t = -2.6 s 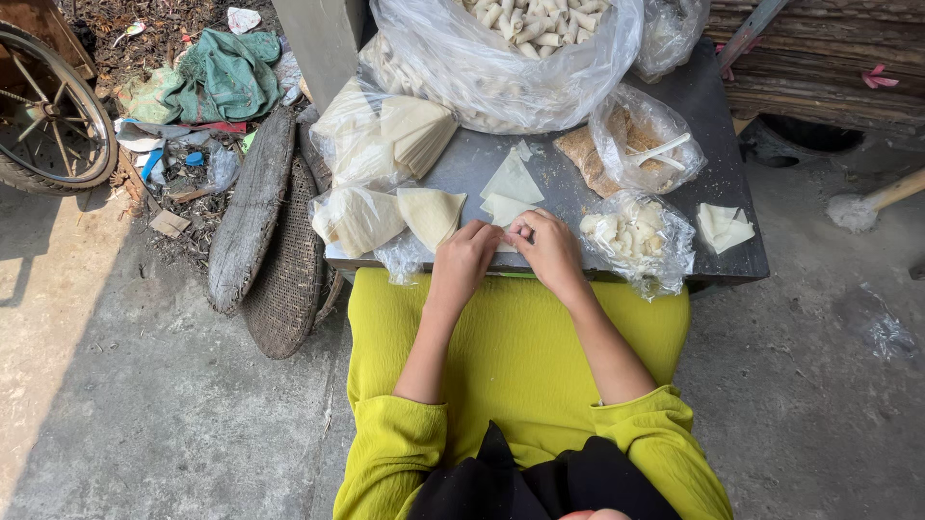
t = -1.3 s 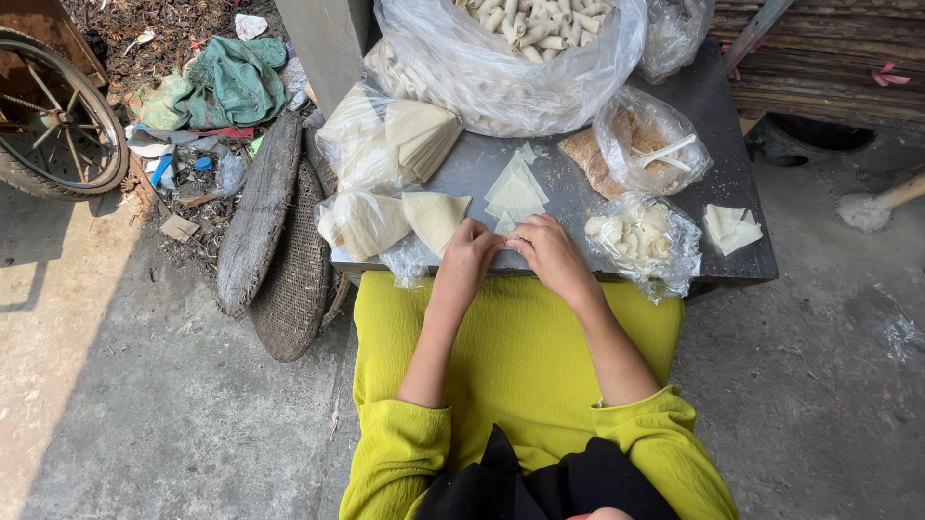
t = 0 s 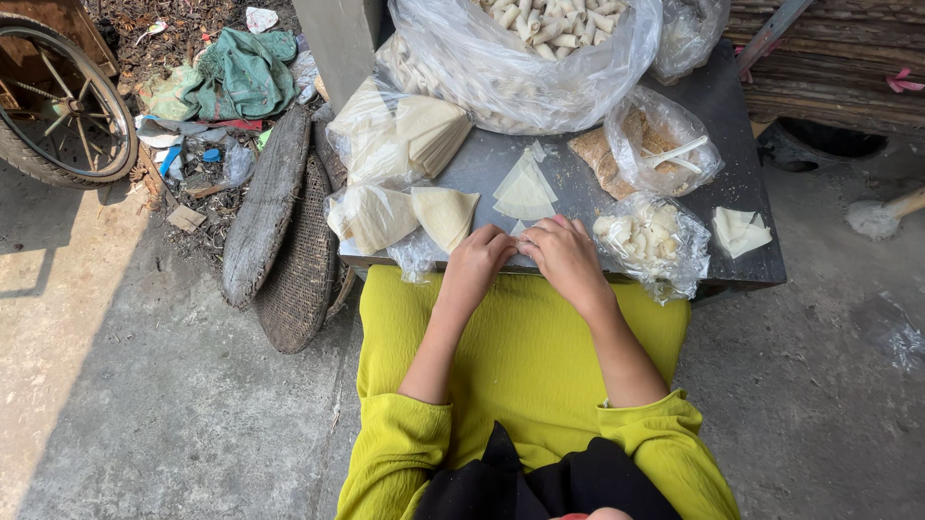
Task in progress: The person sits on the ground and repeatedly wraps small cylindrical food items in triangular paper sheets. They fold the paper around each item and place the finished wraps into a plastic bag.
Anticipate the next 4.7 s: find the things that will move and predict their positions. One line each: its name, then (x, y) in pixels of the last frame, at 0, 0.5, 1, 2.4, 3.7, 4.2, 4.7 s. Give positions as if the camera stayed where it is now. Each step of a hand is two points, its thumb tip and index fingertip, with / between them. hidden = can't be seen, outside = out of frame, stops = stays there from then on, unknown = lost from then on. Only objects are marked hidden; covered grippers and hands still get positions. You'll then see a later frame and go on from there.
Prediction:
white plastic spoon: (676, 152) (676, 152) (676, 152) (676, 152) (670, 165) (675, 171) (677, 159)
triangular pastry wrapper: (523, 192) (523, 192) (523, 192) (523, 192) (538, 187) (547, 183) (532, 222)
left hand: (513, 249)/(510, 243) (514, 249)/(512, 239) (517, 242)/(517, 219) (511, 243)/(498, 229) (510, 214)/(519, 201) (533, 187)/(531, 183) (514, 248)/(513, 241)
right hand: (523, 248)/(525, 239) (522, 241)/(521, 229) (530, 226)/(526, 208) (522, 246)/(518, 227) (693, 168)/(690, 159) (690, 178)/(673, 172) (711, 161)/(697, 159)

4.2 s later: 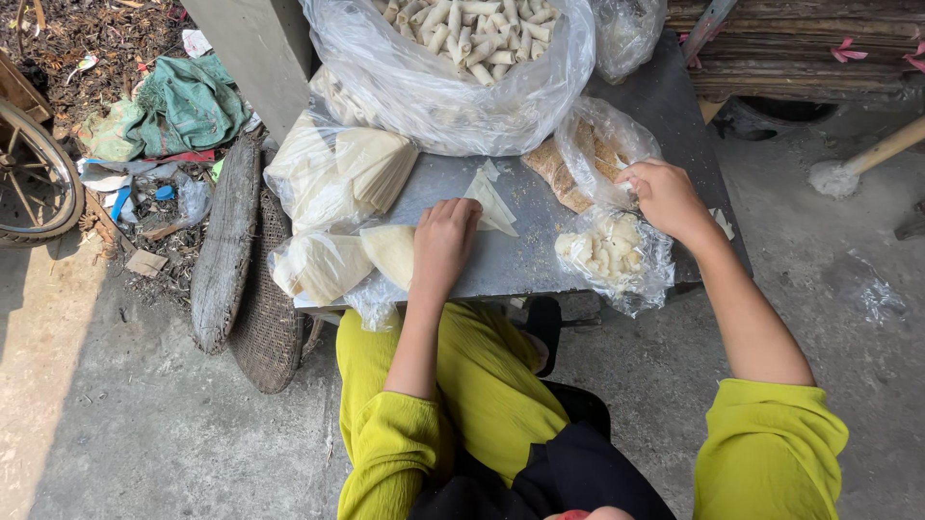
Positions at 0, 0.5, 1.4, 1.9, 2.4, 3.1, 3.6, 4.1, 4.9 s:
white plastic spoon: (620, 176) (621, 162) (486, 263) (484, 266) (484, 266) (613, 176) stops
triangular pastry wrapper: (488, 211) (477, 256) (465, 264) (463, 267) (463, 267) (459, 267) (463, 267) (463, 266) (457, 262)
left hand: (476, 215)/(473, 211) (463, 282)/(461, 276) (452, 292)/(450, 284) (451, 292)/(447, 285) (451, 292)/(447, 285) (448, 290)/(455, 269) (455, 293)/(456, 271) (456, 297)/(459, 284) (453, 280)/(451, 271)
right hand: (635, 181)/(619, 177) (655, 160)/(641, 159) (522, 262)/(510, 253) (526, 271)/(509, 258) (530, 268)/(512, 258) (649, 175)/(639, 168) (498, 287)/(506, 268) (483, 282)/(485, 259) (473, 271)/(471, 264)

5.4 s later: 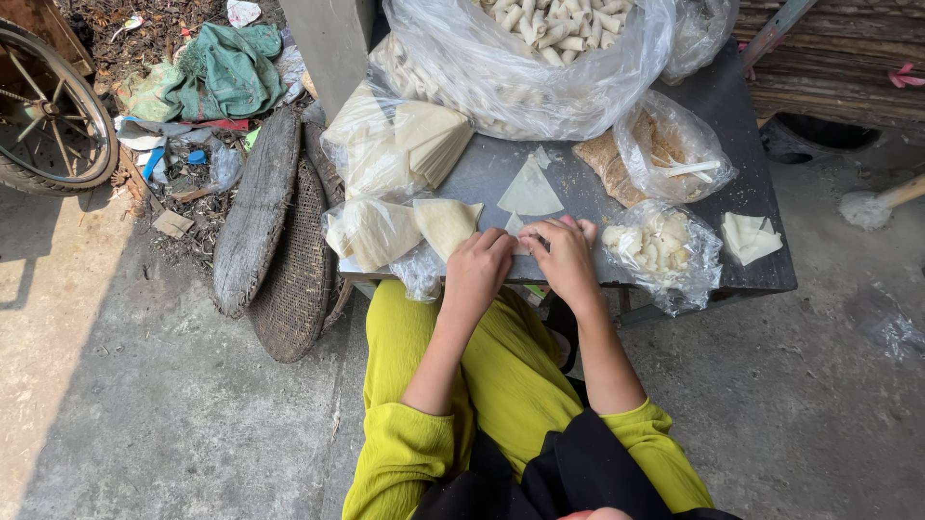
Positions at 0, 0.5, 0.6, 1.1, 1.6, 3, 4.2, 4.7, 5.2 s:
triangular pastry wrapper: (516, 235) (517, 235) (518, 233) (521, 229) (519, 230) (511, 218) (624, 23) stops
triangular pastry wrapper: (529, 191) (529, 191) (529, 191) (529, 191) (529, 191) (529, 191) (538, 185) (546, 174) (547, 180)
left hand: (510, 253)/(512, 243) (510, 246)/(509, 239) (515, 254)/(509, 244) (515, 250)/(511, 241) (515, 248)/(511, 236) (513, 238)/(516, 213) (520, 205)/(521, 203) (523, 187)/(520, 186) (529, 196)/(530, 189)
right hand: (523, 239)/(522, 236) (524, 242)/(525, 238) (527, 240)/(526, 236) (527, 239)/(524, 231) (526, 235)/(523, 228) (528, 224)/(525, 213) (632, 101)/(642, 53) (687, 179)/(694, 157) (696, 164)/(703, 162)

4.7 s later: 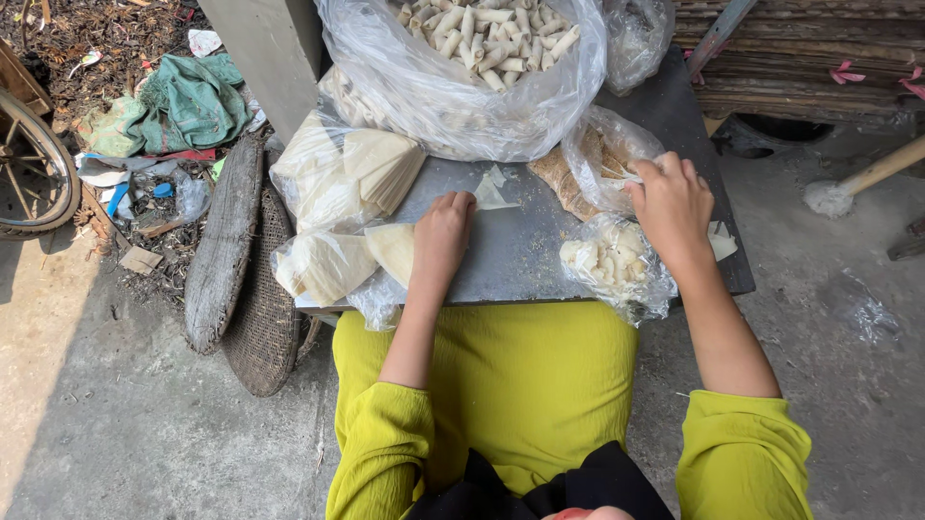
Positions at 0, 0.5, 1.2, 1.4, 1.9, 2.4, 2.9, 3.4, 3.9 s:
white plastic spoon: (617, 182) (622, 178) (631, 190) (631, 191) (638, 190) (498, 277) (497, 277) (604, 192) (623, 193)
triangular pastry wrapper: (490, 195) (491, 201) (505, 188) (495, 239) (485, 271) (475, 269) stops
left hand: (471, 208)/(468, 207) (477, 217)/(478, 210) (490, 186)/(488, 180) (488, 253)/(489, 249) (468, 299)/(469, 291) (462, 295)/(459, 291) (463, 299)/(462, 291) (462, 300)/(463, 270) (466, 303)/(469, 284)
right hand: (630, 190)/(636, 168) (638, 174)/(644, 172) (639, 193)/(625, 189) (645, 185)/(628, 184) (680, 203)/(666, 192) (534, 289)/(523, 274) (541, 295)/(522, 280) (641, 215)/(636, 207) (539, 259)/(546, 244)

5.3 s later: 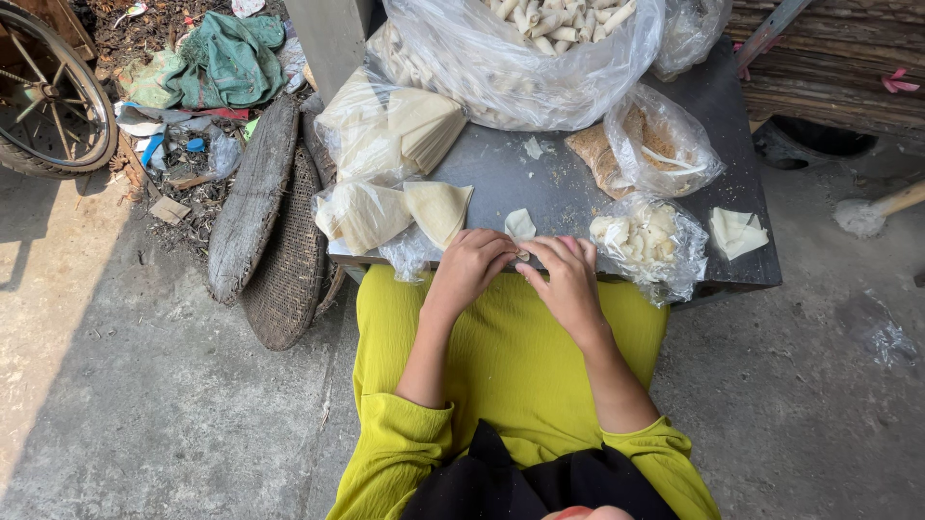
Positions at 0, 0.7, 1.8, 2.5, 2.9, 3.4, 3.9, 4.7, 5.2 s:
triangular pastry wrapper: (520, 235) (517, 234) (518, 239) (517, 237) (518, 234) (510, 226) (514, 212) hidden hidden
triangular pastry wrapper: hidden hidden hidden hidden hidden hidden (440, 200) (439, 214) (470, 230)
left hand: (512, 257)/(509, 248) (514, 252)/(511, 244) (511, 252)/(508, 243) (511, 245)/(509, 237) (508, 243)/(508, 232) (508, 242)/(511, 226) (470, 235)/(476, 215) (442, 247)/(441, 238) (460, 238)/(451, 215)
right hand: (518, 268)/(524, 243) (523, 240)/(524, 236) (520, 250)/(520, 243) (517, 252)/(522, 233) (517, 246)/(524, 228) (524, 230)/(523, 220) (516, 224)/(520, 198) (517, 175)/(513, 151) (488, 240)/(490, 230)

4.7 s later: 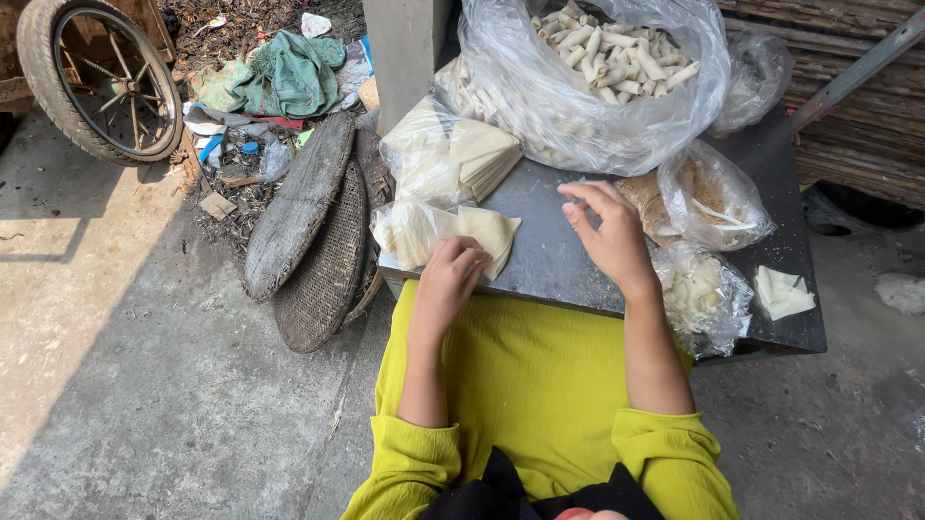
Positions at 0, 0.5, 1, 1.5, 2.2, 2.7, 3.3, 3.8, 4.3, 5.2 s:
triangular pastry wrapper: (484, 234) (512, 254) (554, 215) (553, 206) (638, 188) (580, 217) (579, 229) stops
left hand: (482, 266)/(482, 258) (502, 260)/(498, 238) (502, 267)/(501, 243) (499, 258)/(500, 236) (490, 270)/(488, 251) (495, 273)/(490, 263) (521, 314)/(514, 296) (534, 303)/(533, 287) (489, 334)/(502, 323) (510, 296)/(516, 270)
right hand: (566, 207)/(565, 184) (527, 265)/(530, 256) (578, 236)/(572, 214) (562, 227)/(569, 224) (619, 212)/(621, 207) (598, 248)/(599, 224) (613, 247)/(612, 228) (594, 250)/(594, 233) (585, 311)/(582, 294) (583, 307)/(565, 275)

